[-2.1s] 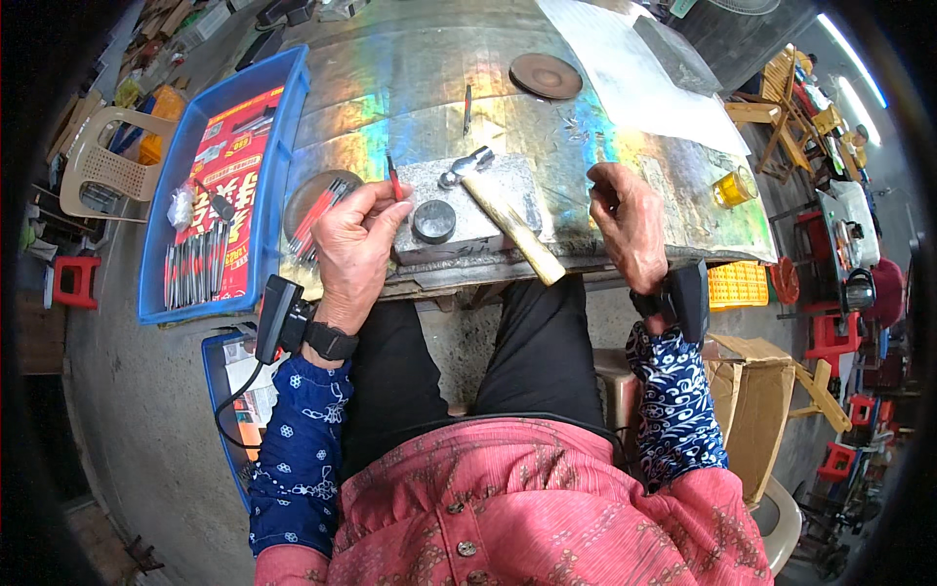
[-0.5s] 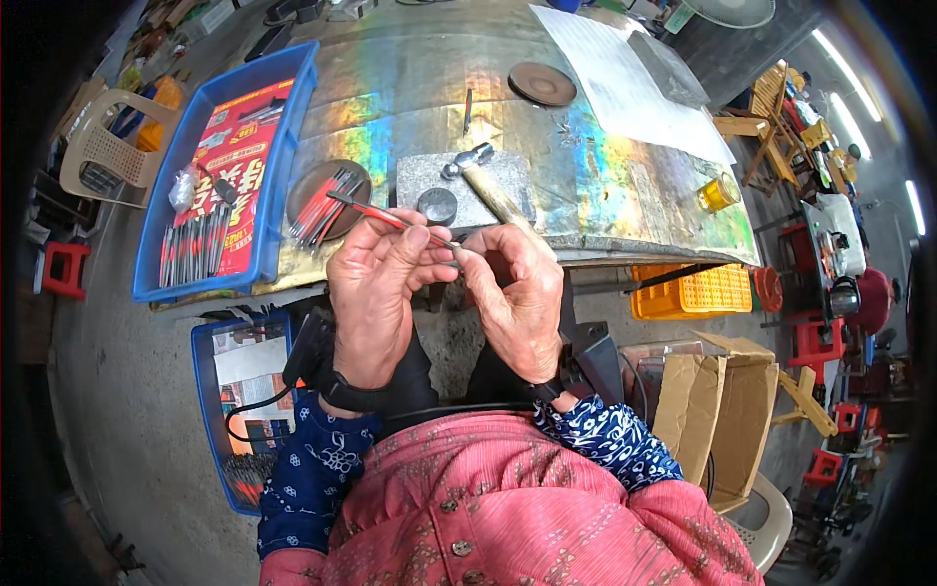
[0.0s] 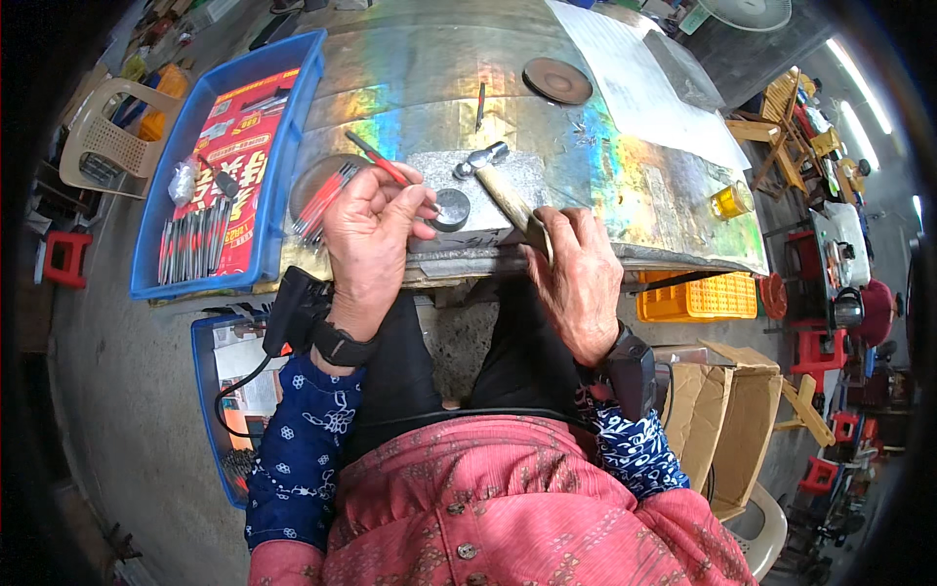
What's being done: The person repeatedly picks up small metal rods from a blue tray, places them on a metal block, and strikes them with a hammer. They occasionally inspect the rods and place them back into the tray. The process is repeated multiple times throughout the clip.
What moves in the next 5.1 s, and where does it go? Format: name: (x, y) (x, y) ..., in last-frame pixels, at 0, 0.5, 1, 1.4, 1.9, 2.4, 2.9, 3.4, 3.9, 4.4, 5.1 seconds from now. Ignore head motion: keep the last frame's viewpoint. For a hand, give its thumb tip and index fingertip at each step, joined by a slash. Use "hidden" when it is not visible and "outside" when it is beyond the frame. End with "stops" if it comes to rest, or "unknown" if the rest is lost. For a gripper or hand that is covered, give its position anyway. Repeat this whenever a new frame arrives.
ball-peen hammer with wooden handle: (507, 198) (504, 197) (505, 198) (504, 196) (587, 160) (539, 173) (535, 181) (559, 195) (522, 196) (510, 195) (509, 193)
red and steel rod: (394, 171) (409, 170) (417, 175) (447, 189) (457, 186) (457, 186) (454, 184) (401, 155) (305, 178) hidden hidden
left hand: (419, 187)/(418, 175) (431, 185)/(431, 176) (438, 191)/(437, 184) (451, 204)/(446, 189) (457, 203)/(452, 186) (455, 199)/(450, 185) (453, 200)/(447, 185) (421, 174)/(426, 161) (326, 190)/(329, 174) (311, 220)/(311, 215) (334, 208)/(321, 187)
right hand: (536, 247)/(543, 210) (530, 249)/(538, 210) (527, 247)/(539, 214) (537, 243)/(544, 207) (617, 249)/(634, 206) (593, 251)/(596, 209) (583, 241)/(583, 217) (592, 241)/(598, 216) (549, 241)/(557, 200) (533, 239)/(543, 202) (531, 240)/(542, 199)

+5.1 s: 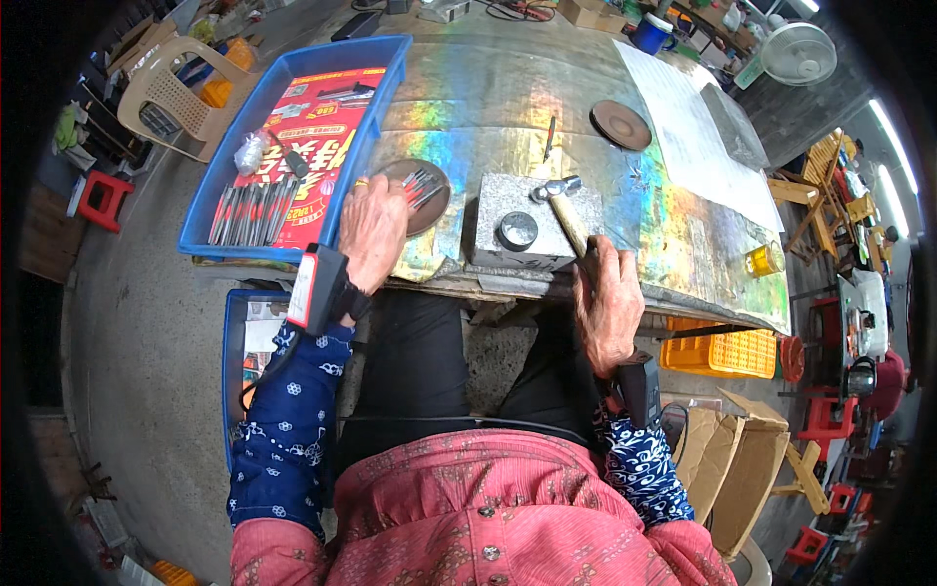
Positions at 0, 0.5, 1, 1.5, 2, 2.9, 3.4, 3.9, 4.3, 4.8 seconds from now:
bunch of red and steel rods: (410, 193) (414, 188) (417, 188) (409, 150) (399, 161) (398, 162) (305, 174) (179, 392) (235, 454) (267, 460)
left hand: (400, 208)/(392, 186) (402, 202)/(397, 192) (406, 187)/(399, 179) (428, 158)/(417, 146) (428, 163)/(415, 154) (431, 155)/(417, 157) (388, 132)/(366, 138) (191, 358)/(187, 374) (247, 430)/(241, 439) (285, 431)/(274, 440)
right hand: (581, 271)/(598, 235) (585, 272)/(596, 235) (585, 276)/(595, 233) (584, 277)/(594, 232) (588, 277)/(596, 232) (589, 276)/(598, 231) (600, 265)/(605, 223) (600, 244)/(609, 209) (604, 237)/(614, 202) (601, 236)/(616, 201)

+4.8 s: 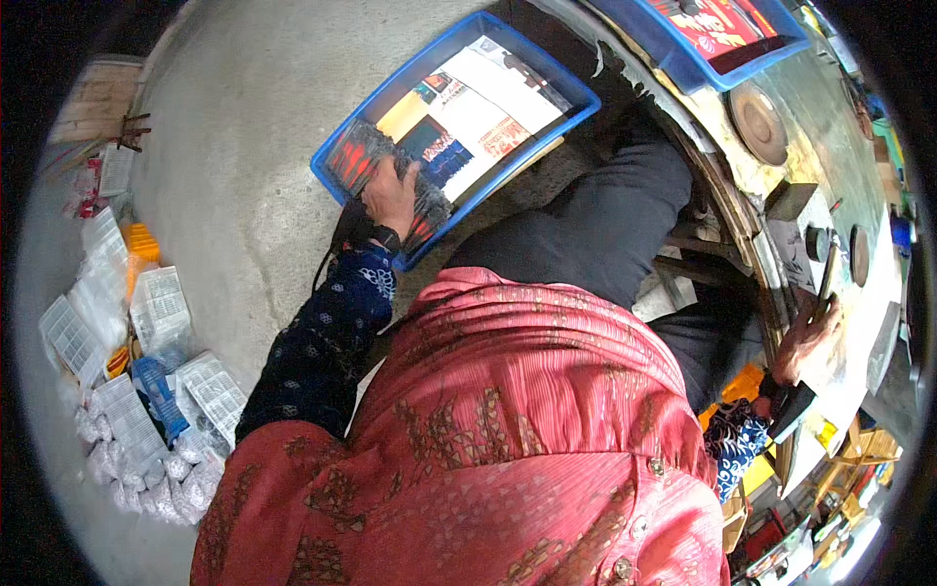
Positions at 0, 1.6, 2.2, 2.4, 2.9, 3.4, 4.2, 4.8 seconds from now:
left hand: (418, 165)/(395, 164) (430, 199)/(392, 175) unknown
right hand: (813, 298)/(834, 292) (807, 306)/(833, 293) (809, 307)/(832, 297) (808, 309)/(832, 295) (805, 316)/(833, 292) (805, 308)/(830, 295) (796, 300)/(823, 294) (792, 298)/(819, 294)

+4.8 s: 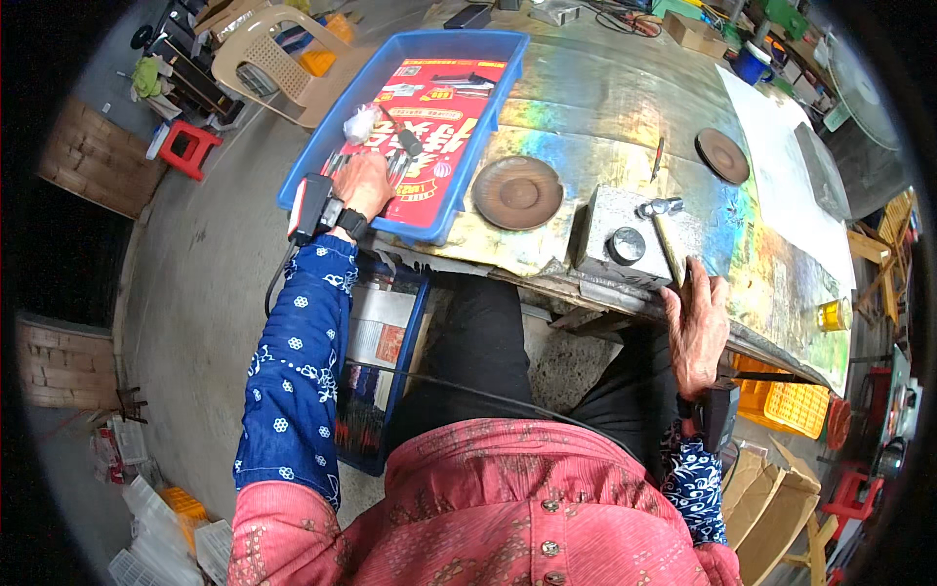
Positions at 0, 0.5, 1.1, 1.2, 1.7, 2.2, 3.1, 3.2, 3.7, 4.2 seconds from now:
black-handled thin tool: (408, 141) (408, 141) (414, 140) (418, 134) (417, 117) (417, 117) (466, 110) (477, 104) (479, 118) hidden
left hand: (388, 192)/(379, 178) (396, 203)/(381, 192) (413, 158)/(417, 137) (416, 152)/(421, 135) (412, 170)/(398, 171) (409, 180)/(400, 184) (471, 139)/(473, 129) (479, 135)/(483, 122) (419, 191)/(397, 183) (410, 186)/(394, 179)

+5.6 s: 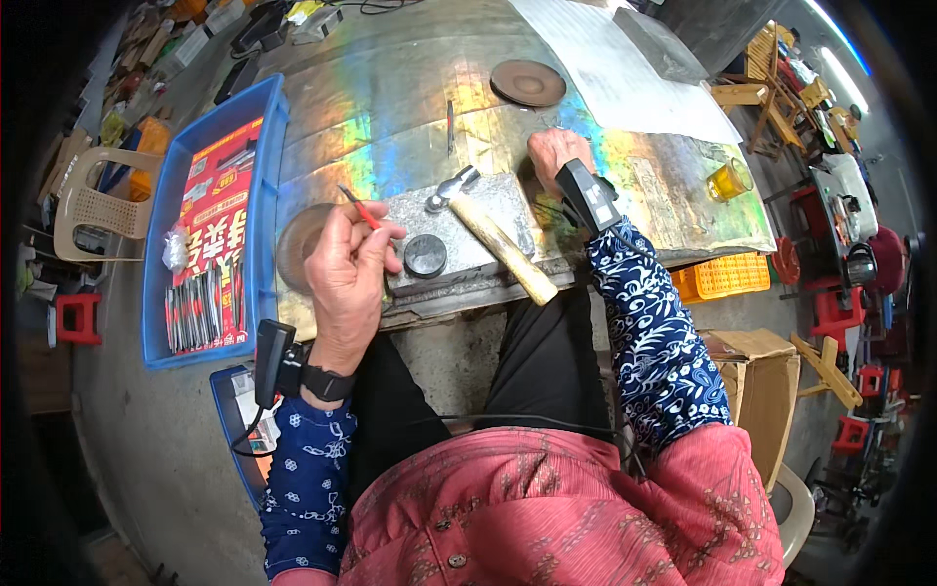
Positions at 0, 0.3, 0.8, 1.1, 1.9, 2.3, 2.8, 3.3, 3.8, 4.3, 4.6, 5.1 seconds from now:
ball-peen hammer with wooden handle: (493, 237) (493, 237) (493, 237) (493, 237) (493, 237) (493, 237) (493, 237) (483, 225) (484, 224) (520, 186) (506, 213) (486, 224)
red and steel rod: (367, 215) (383, 221) (366, 240) (367, 271) (364, 298) (366, 305) (366, 275) (379, 221) (391, 220) (424, 231) stops
left hand: (386, 226)/(385, 214) (398, 237)/(394, 228) (386, 249)/(381, 229) (383, 276)/(387, 256) (386, 306)/(391, 283) (388, 313)/(395, 292) (388, 280)/(395, 267) (404, 236)/(404, 223) (412, 239)/(413, 227) (426, 248)/(423, 235) stops
right hand: (528, 147)/(537, 156) (541, 155)/(553, 152) (532, 227)/(525, 213) (475, 296)/(461, 282) (446, 322)/(447, 299) (443, 326)/(452, 321) (443, 302)/(450, 296) (508, 265)/(516, 235) (508, 262)/(512, 230) (557, 246)/(566, 212) (566, 289)/(573, 236) (559, 288)/(559, 231)

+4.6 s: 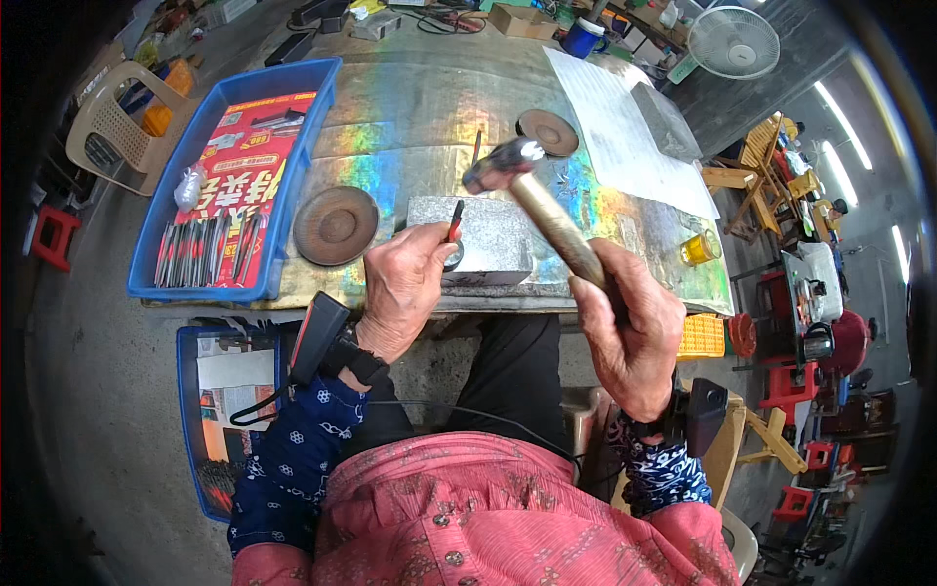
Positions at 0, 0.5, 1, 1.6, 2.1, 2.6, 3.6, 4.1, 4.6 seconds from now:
ball-peen hammer with wooden handle: (549, 217) (535, 220) (529, 223) (528, 232) (498, 236) (501, 245) stops
red and steel rod: (454, 229) (455, 232) (456, 234) (346, 199) (350, 219) (337, 225) stops
red and steel rod: hidden hidden hidden hidden hidden hidden hidden (240, 204) (299, 207)
left hand: (451, 245)/(451, 230) (450, 244)/(449, 230) (447, 237)/(447, 225) (350, 229)/(342, 205) (333, 231)/(333, 233) (249, 217)/(248, 209) (219, 229)/(210, 229) (242, 213)/(242, 209) (299, 219)/(305, 209)
right hand: (574, 286)/(586, 247) (570, 283)/(577, 242) (571, 278)/(575, 250) (546, 269)/(554, 239) (525, 284)/(527, 243) (511, 278)/(527, 245) (557, 231)/(563, 222) (549, 199)/(541, 187) (542, 194)/(542, 191)

